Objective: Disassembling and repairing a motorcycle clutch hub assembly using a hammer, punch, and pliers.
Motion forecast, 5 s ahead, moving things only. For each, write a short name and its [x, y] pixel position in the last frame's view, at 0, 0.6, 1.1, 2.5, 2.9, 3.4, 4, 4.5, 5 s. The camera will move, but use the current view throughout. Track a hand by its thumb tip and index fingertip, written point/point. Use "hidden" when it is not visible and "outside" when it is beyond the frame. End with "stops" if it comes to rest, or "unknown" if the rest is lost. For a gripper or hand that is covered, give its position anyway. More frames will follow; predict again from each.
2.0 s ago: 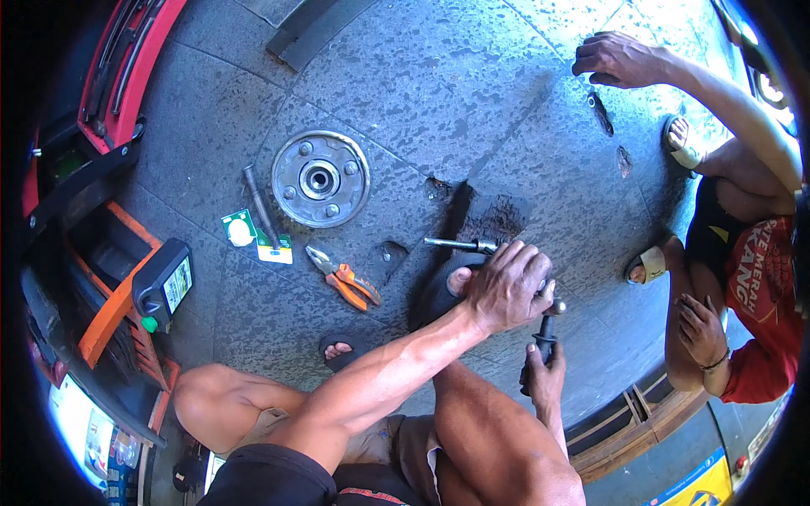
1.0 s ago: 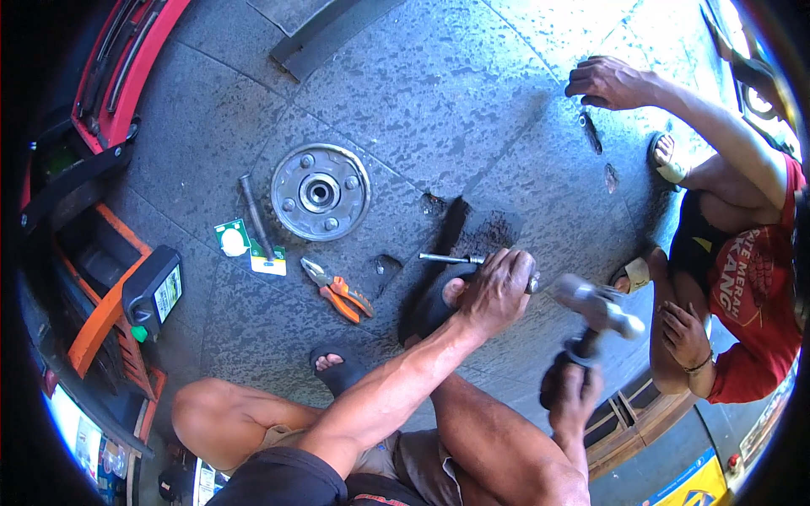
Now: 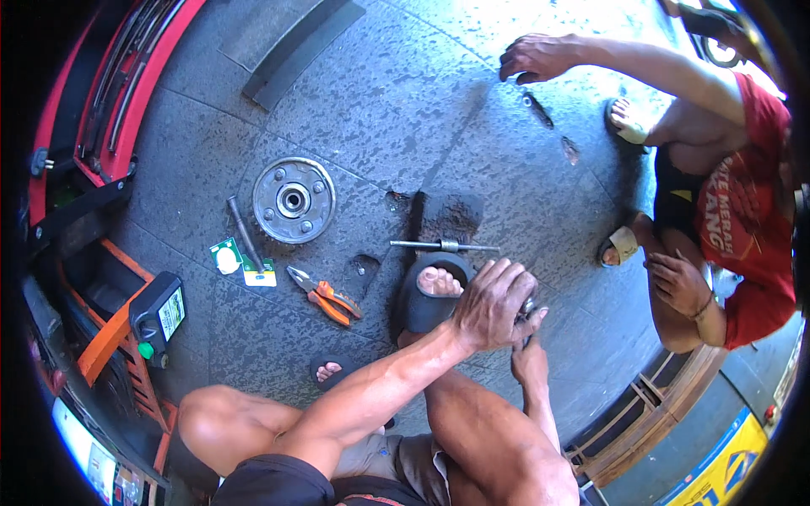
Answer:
ball-peen hammer: [525, 326] [526, 338] [530, 341] [558, 319] [556, 322] [545, 317] [575, 290] [539, 313] [524, 303]
short metal chisel: [525, 305] [509, 296] [509, 290] [509, 278] [508, 274] [507, 269] [515, 286] [501, 272] [495, 271]
left hand: [540, 305]/[527, 290] [516, 293]/[509, 284] [513, 281]/[506, 272] [509, 267]/[504, 264] unknown
right hand: [520, 337]/[528, 342] [523, 349]/[532, 350] [530, 354]/[537, 357] [546, 333]/[542, 336] [548, 339]/[539, 330] [531, 327]/[534, 331] [557, 302]/[559, 296] [529, 328]/[532, 321] [522, 312]/[524, 313]

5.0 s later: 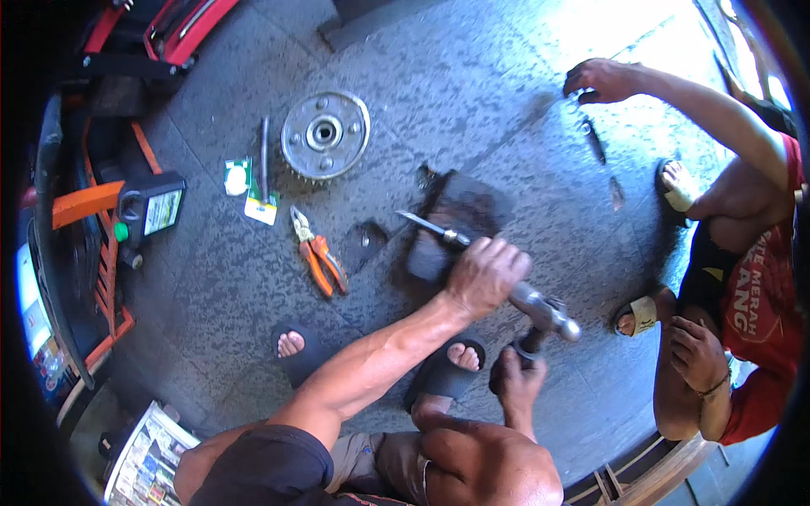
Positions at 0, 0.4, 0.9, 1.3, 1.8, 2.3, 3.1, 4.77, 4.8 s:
ball-peen hammer: [533, 338] [569, 332] [549, 342] [548, 357] [543, 326] [543, 324] [543, 324] [485, 323] [493, 326]
long steel rod: [444, 234] [444, 234] [444, 234] [444, 234] [444, 234] [423, 229] [429, 234] [397, 217] [397, 217]
short metal chisel: [514, 291] [509, 289] [503, 286] [503, 284] [464, 278] [419, 271] hidden hidden hidden
stepped metal sleeve: [456, 238] [456, 238] [456, 238] [456, 238] [456, 238] [456, 238] [427, 229] [398, 218] [398, 218]
left hand: [524, 271]/[522, 270] [528, 291]/[528, 289] [503, 275]/[507, 271] [500, 273]/[505, 269] [496, 282]/[502, 278] [429, 259]/[421, 259] [411, 223]/[421, 204] [440, 249]/[442, 243] [442, 250]/[444, 244]
right hand: [526, 350]/[527, 353] [549, 340]/[548, 342] [528, 348]/[533, 345] [516, 358]/[517, 361] [527, 333]/[542, 332] [447, 254]/[454, 238] [450, 249]/[448, 239] [448, 316]/[448, 325] [455, 315]/[454, 324]

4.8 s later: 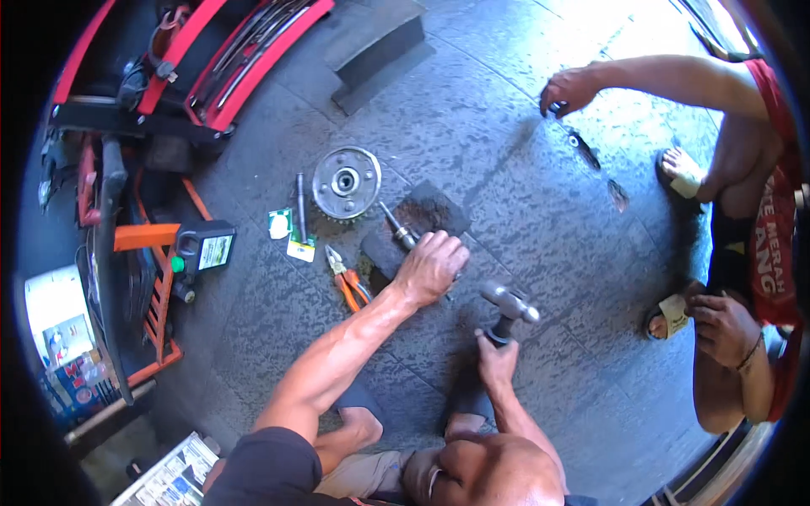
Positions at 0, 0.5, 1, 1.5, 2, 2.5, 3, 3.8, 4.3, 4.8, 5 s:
ball-peen hammer: [502, 326] [543, 300] [543, 300] [543, 300] [543, 300] [555, 303] [554, 341] [563, 317] stops
long steel rod: [406, 238] [406, 238] [422, 243] [457, 276] [431, 274] [428, 270] [428, 270] [428, 270] [416, 270] [411, 284] [461, 321]
short metal chisel: hidden hidden hidden hidden hidden hidden [506, 294] hidden hidden hidden [408, 327]
stepped metal sleeve: [406, 238] [406, 238] [412, 234] [442, 274] [427, 273] [427, 273] [427, 273] [427, 273] [427, 273] [406, 280] [378, 253]
left hand: [458, 267]/[458, 261] [467, 285]/[460, 283] [403, 240]/[414, 216] [440, 288]/[438, 262] [513, 310]/[501, 302] [506, 297]/[500, 292] [498, 289]/[498, 285] [485, 306]/[488, 296] [453, 346]/[446, 328] [419, 266]/[431, 263] [401, 244]/[401, 241]
right hand: [479, 329]/[480, 339] [520, 319]/[540, 299] [463, 271]/[461, 260] [504, 277]/[501, 270] [522, 287]/[523, 272] [548, 320]/[574, 308] [532, 353]/[542, 345] [553, 323]/[554, 332] [465, 289]/[482, 276] [459, 312]/[475, 319] [497, 337]/[506, 346]

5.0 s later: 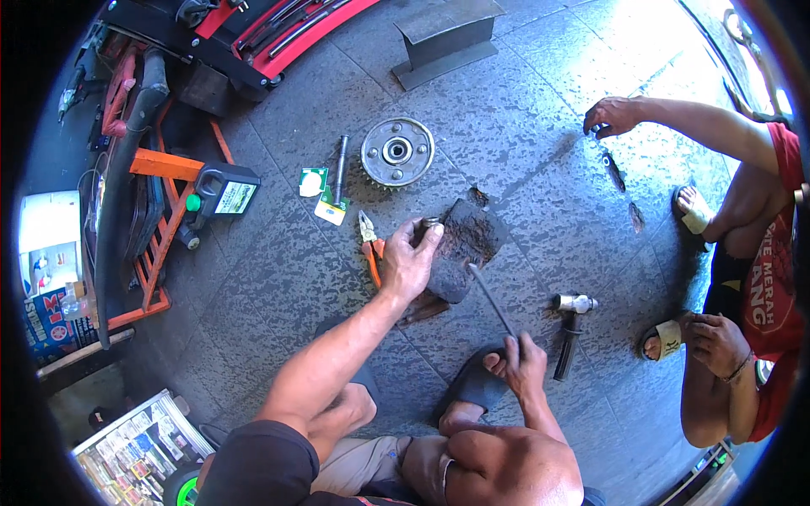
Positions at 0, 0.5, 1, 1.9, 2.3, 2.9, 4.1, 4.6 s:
ball-peen hammer: [570, 328] [570, 328] [570, 328] [570, 328] [570, 328] [570, 328] [582, 276] [602, 331]
long steel rod: [495, 306] [508, 274] [495, 251] [580, 275] [606, 213] [584, 234] [570, 247] [557, 283]
stepped metal sleeve: [428, 228] [465, 259] [430, 214] [505, 72] [563, 223] [548, 230] stops
steel I-beam piece: [447, 40] [447, 40] [447, 40] [510, 112] [553, 240] [541, 229] stops
left hand: [436, 228]/[434, 227] [458, 274]/[459, 249] [435, 223]/[423, 207] [500, 79]/[479, 73] [539, 233]/[548, 209] [535, 274]/[525, 266] [545, 283]/[536, 307] [522, 315]/[512, 323]
right hand: [507, 336]/[514, 345] [511, 316]/[515, 326] [497, 296]/[499, 309] [544, 329]/[536, 337] [553, 286]/[544, 287] [529, 292]/[517, 295] [585, 310]/[604, 284] [579, 345]/[588, 344]

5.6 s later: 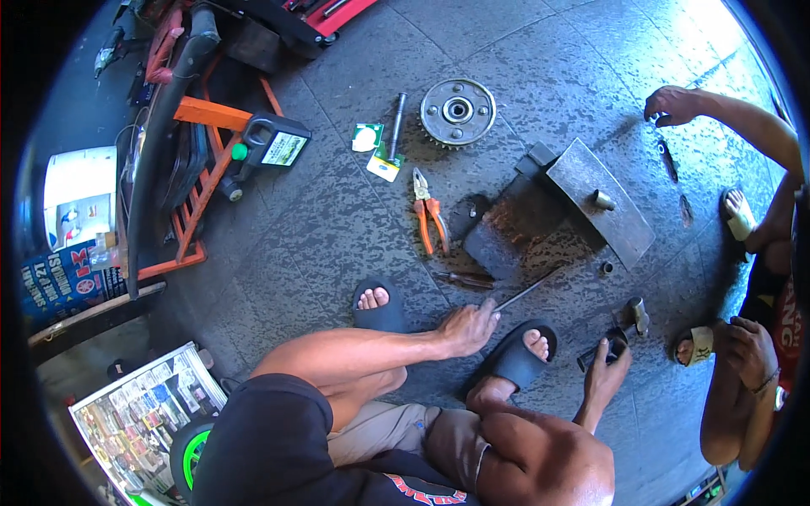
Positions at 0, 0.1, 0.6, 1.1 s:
long steel rod: [523, 292] [517, 303] [454, 318] [478, 151]
left hand: [495, 316]/[488, 307] [490, 323]/[483, 314] [418, 341]/[405, 342] [443, 198]/[432, 220]
right hand: [594, 338]/[611, 335] [557, 335]/[579, 320] [568, 299]/[579, 302] [585, 272]/[606, 259]

